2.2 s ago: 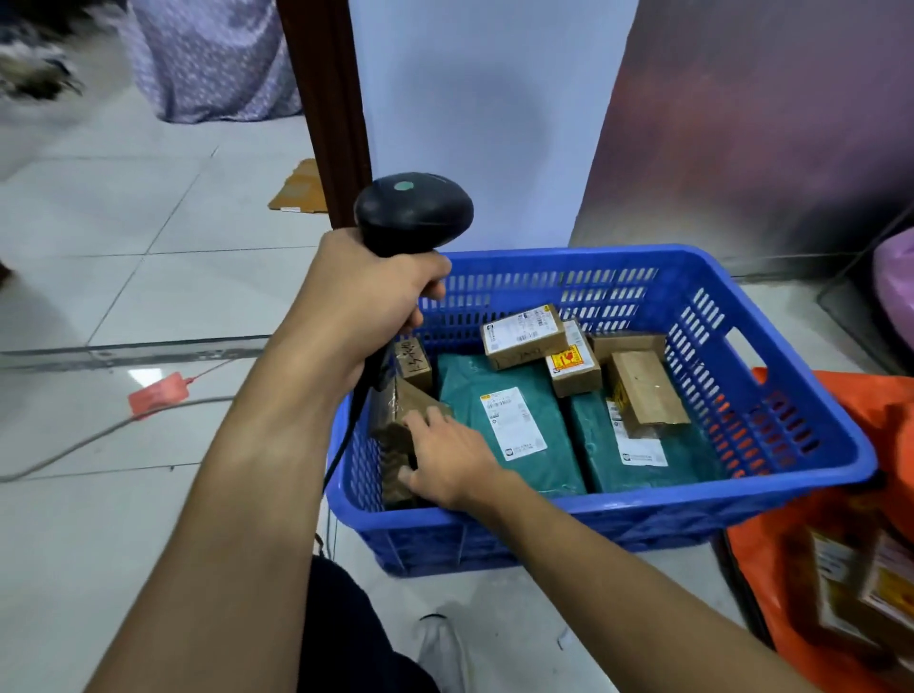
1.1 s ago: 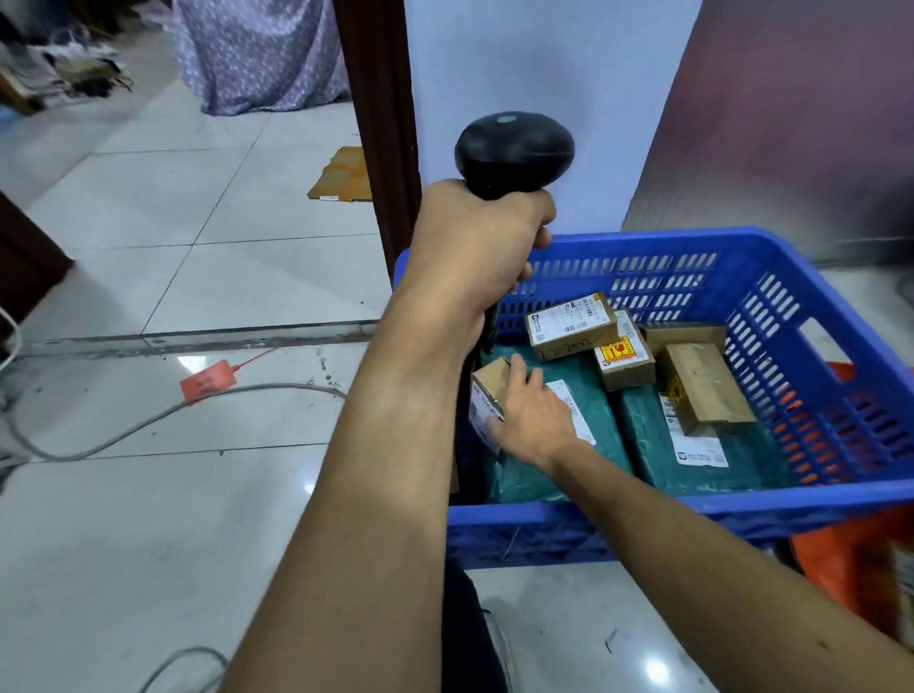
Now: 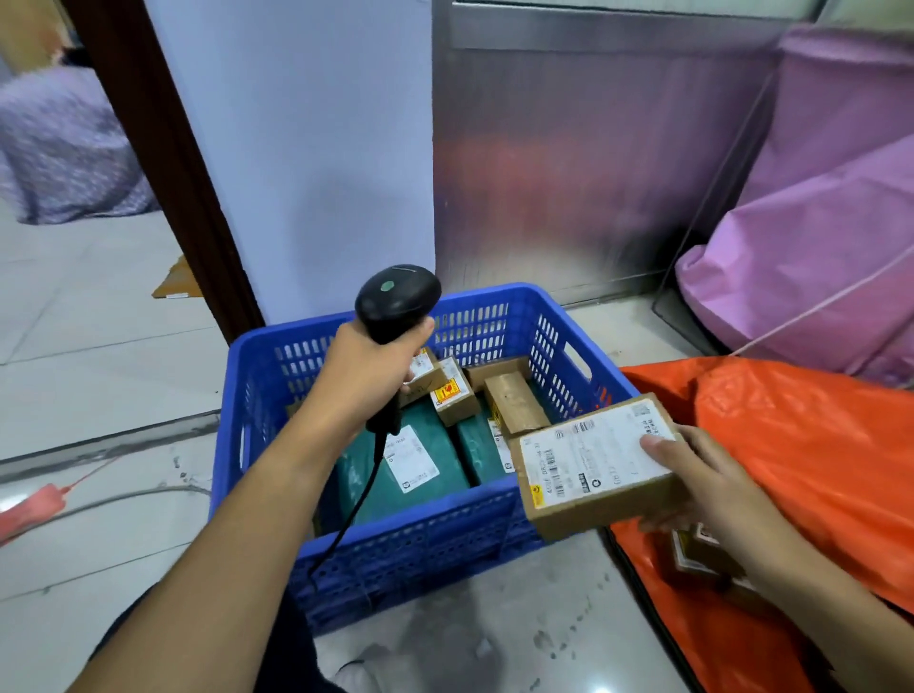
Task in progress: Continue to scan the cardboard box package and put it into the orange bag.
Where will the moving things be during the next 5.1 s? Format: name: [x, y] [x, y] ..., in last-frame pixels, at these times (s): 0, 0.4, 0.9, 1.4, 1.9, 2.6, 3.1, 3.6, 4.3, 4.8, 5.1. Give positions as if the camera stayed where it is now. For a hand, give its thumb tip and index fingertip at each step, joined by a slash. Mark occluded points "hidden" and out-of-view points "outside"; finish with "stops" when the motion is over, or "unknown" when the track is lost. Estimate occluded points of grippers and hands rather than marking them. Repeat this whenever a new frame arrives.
black handheld barcode scanner: [394, 317] [422, 335] [507, 384] [513, 409] [519, 406] [555, 415] [586, 444] [604, 454] [604, 455] [572, 444] [611, 487]
cardboard box with large white shipping label: [600, 464] [617, 411] [634, 397] [641, 437] [616, 467] [663, 491] [753, 449] [746, 453] [740, 458] [707, 481] [702, 531]
left hand: [428, 314]/[419, 331] [456, 335]/[451, 355] [554, 384]/[545, 389] [578, 407]/[575, 419] [593, 412]/[573, 413] [611, 419]/[600, 427] [651, 484]/[618, 494] [665, 493]/[619, 511] [666, 492]/[621, 513] [615, 466]/[607, 471] [652, 502]/[636, 513]
right hand: [645, 434]/[639, 432] [676, 403]/[671, 403] [681, 420]/[687, 415] [683, 524]/[676, 470] [660, 525]/[652, 467] [646, 522]/[657, 465] [712, 465]/[752, 436] [713, 464]/[752, 440] [706, 470]/[742, 442] [712, 488]/[719, 467] [709, 536]/[682, 515]

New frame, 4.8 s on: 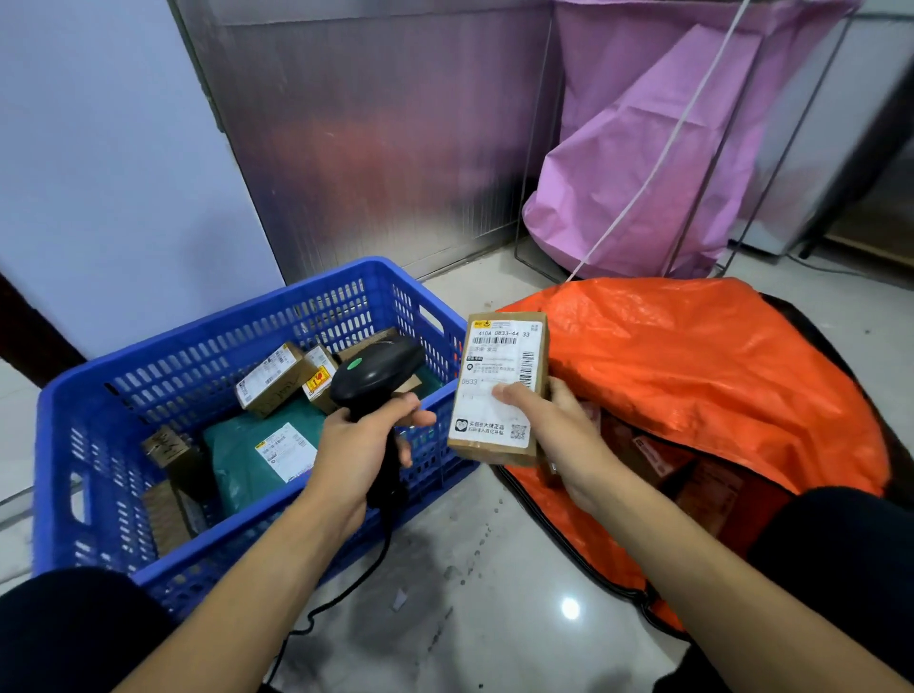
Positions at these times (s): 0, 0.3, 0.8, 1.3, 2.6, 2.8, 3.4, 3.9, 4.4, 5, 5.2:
black handheld barcode scanner: [376, 389] [426, 416] [533, 480] [592, 483] [399, 339] [268, 296] outside outside outside outside outside
cardboard box with large white shipping label: [500, 387] [503, 429] [588, 515] [688, 506] hidden hidden hidden hidden hidden hidden hidden
flat cardboard box with 12V4A label and fragile sticker: [173, 517] [173, 517] [173, 517] [173, 517] [173, 517] [173, 517] [173, 517] [166, 519] [184, 513] [177, 447] [218, 396]
left hand: [415, 397]/[415, 403] [461, 418]/[455, 432] [559, 495]/[551, 501] [618, 499]/[614, 499] [424, 363]/[422, 370] [308, 314]/[302, 319] [45, 312]/[46, 318] outside outside outside [17, 313]/[21, 320]
right hand: [499, 391]/[512, 374] [498, 430]/[495, 422] [576, 513]/[570, 527] [682, 514]/[684, 541] [532, 409]/[523, 410] [456, 394]/[450, 398] [180, 477]/[193, 492] [147, 578]/[165, 569] [174, 553]/[186, 538] [190, 456]/[172, 455] [233, 416]/[209, 398]

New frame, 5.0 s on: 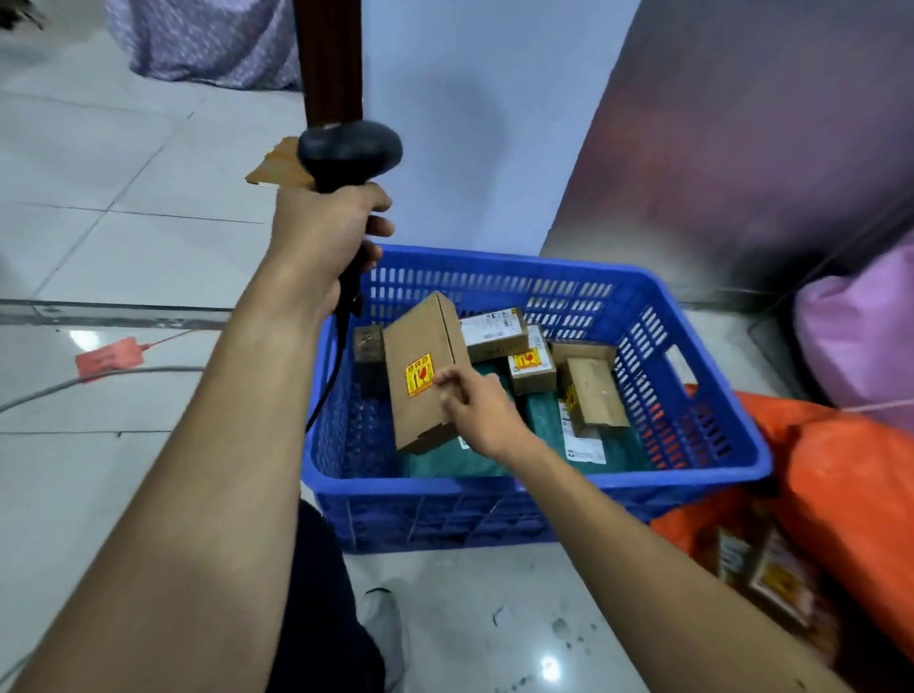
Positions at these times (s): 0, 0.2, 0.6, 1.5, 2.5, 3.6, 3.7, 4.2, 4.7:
black handheld barcode scanner: [347, 171] [406, 183] [550, 271] [749, 493] [752, 526] [707, 438] [717, 442] [676, 414] [677, 396]
flat cardboard box with 12V4A label and fragile sticker: [426, 372] [510, 360] [719, 421] [845, 506] [862, 537] [834, 452] [846, 461] [812, 495] [887, 504]
left hand: [382, 201]/[377, 201] [436, 206]/[432, 213] [591, 294]/[582, 322] [775, 535]/[764, 534] [889, 562]/[826, 538] [774, 477]/[759, 460] [785, 486]/[763, 463] [771, 431]/[720, 416] [721, 400]/[715, 432]
right hand: [443, 392]/[429, 383] [532, 397]/[523, 368] [777, 519]/[843, 443] outside [797, 626]/[854, 554] [913, 589]/[849, 541] [899, 594]/[851, 545] outside/[896, 566] outside

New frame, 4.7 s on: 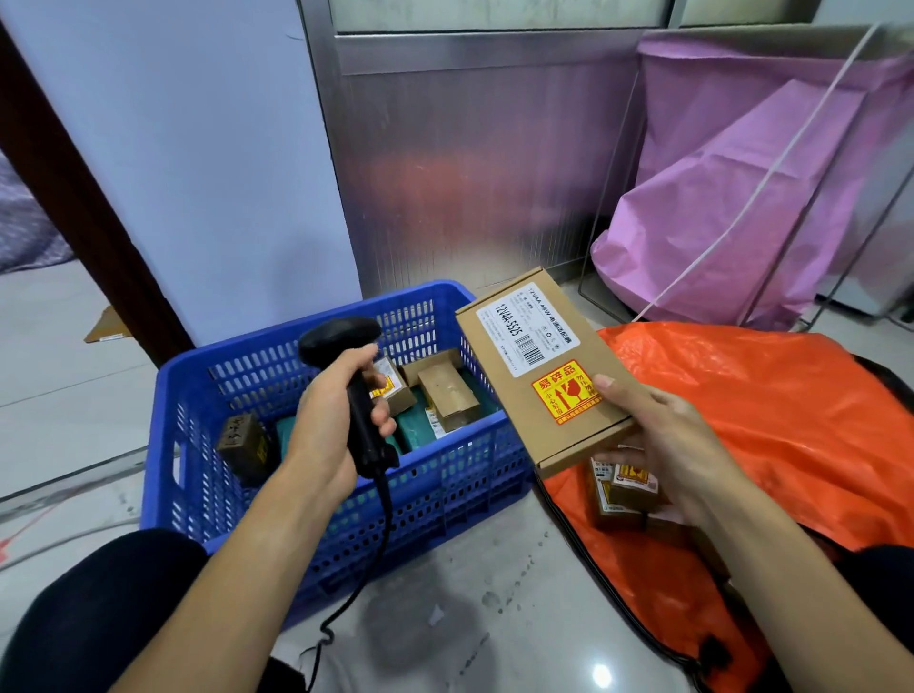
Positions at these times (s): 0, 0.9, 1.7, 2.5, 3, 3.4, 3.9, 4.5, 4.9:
black handheld barcode scanner: [343, 357] [402, 386] [399, 385] [567, 454] [600, 498] [597, 524] [611, 512] [597, 443] [497, 369]
flat cardboard box with 12V4A label and fragile sticker: [544, 369] [549, 381] [549, 394] [660, 478] [688, 524] [671, 560] [730, 535] hidden hidden
left hand: [377, 347]/[380, 369] [450, 404]/[416, 428] [446, 404]/[423, 426] [609, 452]/[592, 459] [635, 511]/[628, 519] [621, 540]/[615, 553] [634, 529]/[634, 541] [619, 464]/[613, 466] [520, 396]/[515, 401]
right hand: [598, 381]/[585, 387] [591, 383]/[587, 389] [599, 392]/[590, 400] [684, 499]/[671, 500] [699, 532]/[691, 543] [684, 613]/[674, 614] [756, 551]/[742, 548] [700, 505]/[679, 507] [614, 485]/[603, 489]

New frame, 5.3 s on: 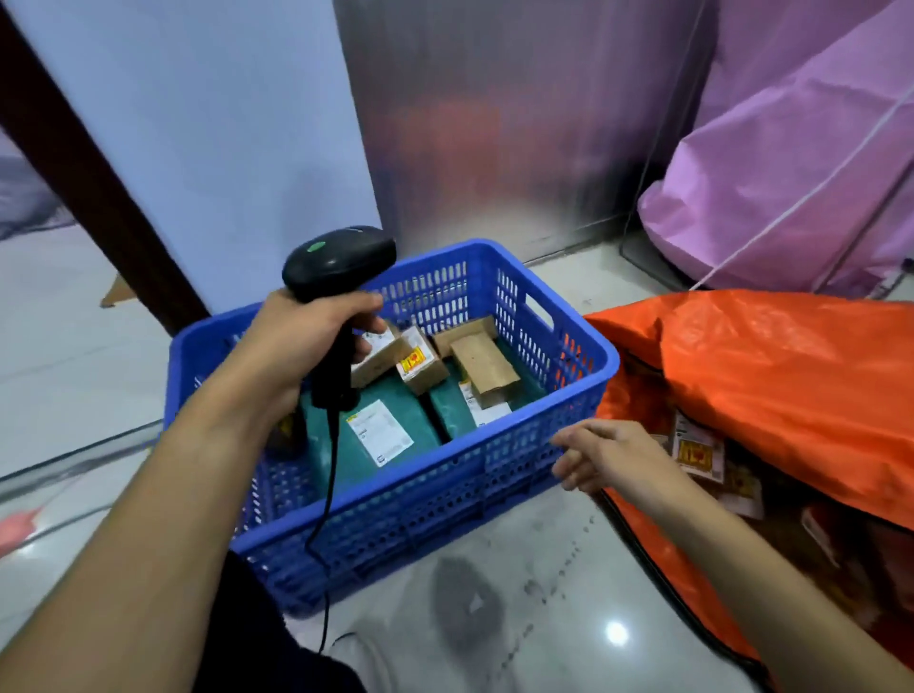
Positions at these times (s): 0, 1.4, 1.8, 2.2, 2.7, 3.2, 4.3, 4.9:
black handheld barcode scanner: [337, 283] [286, 238] [290, 235] [313, 222] [354, 281] [475, 388] [459, 375] [472, 369]
small cardboard box with two fragile stickers: [484, 366] [476, 361] [472, 357] [500, 303] [591, 274] [651, 322] [554, 340] [584, 354]
left hand: [380, 297]/[377, 302] [320, 256]/[322, 266] [323, 255]/[324, 260] [343, 248]/[345, 252] [393, 294]/[395, 318] [533, 405]/[521, 425] [519, 370]/[508, 388] [525, 387]/[515, 385]
right hand: [563, 436]/[555, 449] [473, 390]/[496, 358] [466, 367]/[503, 353] [513, 327]/[529, 302] [615, 313]/[612, 300] [689, 377]/[662, 355] [609, 393]/[559, 372] [584, 399]/[571, 373]

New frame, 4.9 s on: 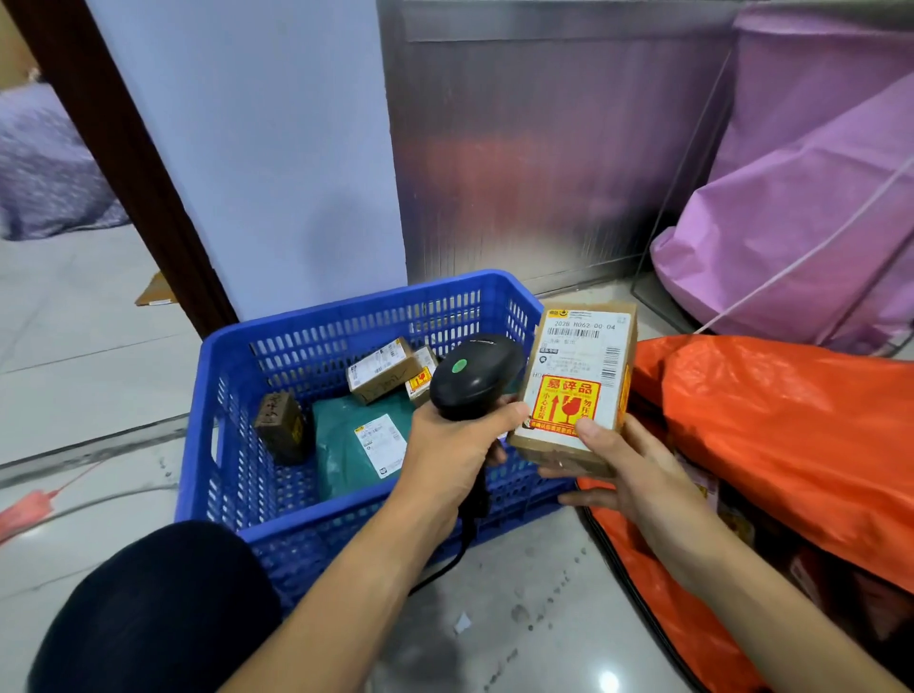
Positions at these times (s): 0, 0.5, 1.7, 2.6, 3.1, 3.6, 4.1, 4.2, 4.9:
black handheld barcode scanner: [474, 389] [474, 392] [494, 407] [499, 415] [482, 406] [476, 394] [536, 409] [565, 420] [629, 462]
small cardboard box with two fragile stickers: [576, 383] [579, 409] [653, 400] [649, 405] [641, 401] [728, 439] [726, 535] [738, 550] [803, 533]
left hand: [521, 409]/[512, 406] [514, 398]/[511, 408] [539, 430]/[527, 429] [542, 442]/[533, 443] [526, 413]/[517, 420] [524, 392]/[509, 405] [579, 404]/[572, 426] [617, 416]/[593, 438] [673, 463]/[661, 500]
right hand: [571, 422]/[564, 400] [580, 480]/[565, 416] [629, 419]/[656, 397] [624, 422]/[654, 402] [619, 421]/[635, 404] [710, 450]/[743, 448] [731, 553]/[769, 544] [739, 559]/[777, 564] [802, 509]/[822, 537]

